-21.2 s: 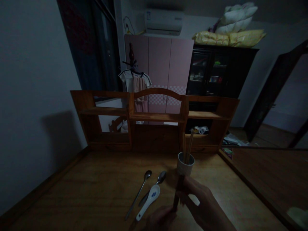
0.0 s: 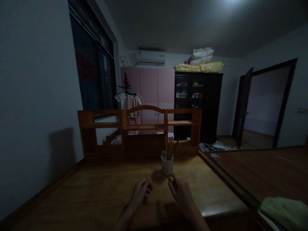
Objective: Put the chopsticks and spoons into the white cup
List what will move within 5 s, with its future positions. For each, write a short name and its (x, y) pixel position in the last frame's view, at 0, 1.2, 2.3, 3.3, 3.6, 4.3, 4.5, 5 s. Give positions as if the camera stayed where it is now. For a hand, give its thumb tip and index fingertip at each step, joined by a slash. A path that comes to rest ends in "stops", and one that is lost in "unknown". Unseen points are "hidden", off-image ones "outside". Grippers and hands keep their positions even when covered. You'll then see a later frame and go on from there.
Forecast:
left hand: (150, 178)/(152, 187) (140, 164)/(141, 162) (140, 167)/(141, 162) (141, 165)/(141, 163) stops
right hand: (171, 181)/(169, 179) (145, 183)/(144, 181) (146, 177)/(145, 177) (144, 181)/(142, 182) (144, 181)/(143, 183) (186, 153)/(186, 154) (178, 162)/(181, 151) (164, 170)/(167, 156)

